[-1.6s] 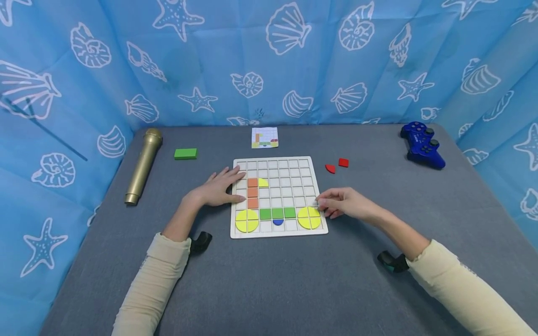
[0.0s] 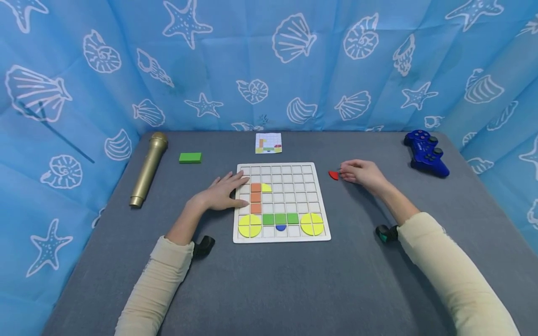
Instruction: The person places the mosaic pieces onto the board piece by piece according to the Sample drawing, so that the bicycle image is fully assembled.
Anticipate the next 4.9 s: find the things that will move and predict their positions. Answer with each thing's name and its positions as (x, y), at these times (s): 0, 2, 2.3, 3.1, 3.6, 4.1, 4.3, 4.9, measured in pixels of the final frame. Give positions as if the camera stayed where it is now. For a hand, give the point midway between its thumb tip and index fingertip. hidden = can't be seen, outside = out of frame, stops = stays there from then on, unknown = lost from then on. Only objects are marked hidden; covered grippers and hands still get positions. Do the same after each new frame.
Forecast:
red quarter-circle mosaic piece: (334, 175) (322, 183) (316, 191) (304, 205) stops
right hand: (346, 166) (329, 181) (324, 187) (310, 202) (308, 204) (307, 200) (307, 198) (317, 182)

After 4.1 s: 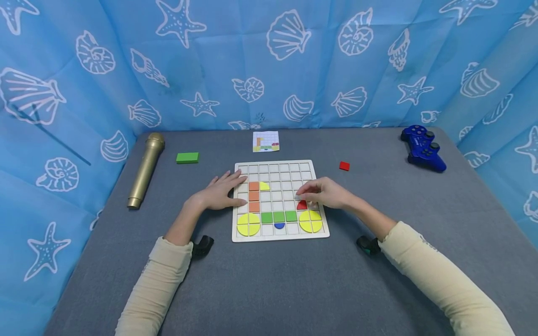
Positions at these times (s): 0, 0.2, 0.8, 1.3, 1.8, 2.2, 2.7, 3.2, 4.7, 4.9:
red square mosaic piece: (345, 166) (345, 166) (345, 166) (345, 166) (345, 166) (345, 166) (343, 166) (344, 167) (332, 180) (326, 188)
right hand: (305, 197) (305, 195) (315, 179) (334, 152) (356, 142) (356, 149) (349, 155) (348, 163) (339, 179) (333, 185)

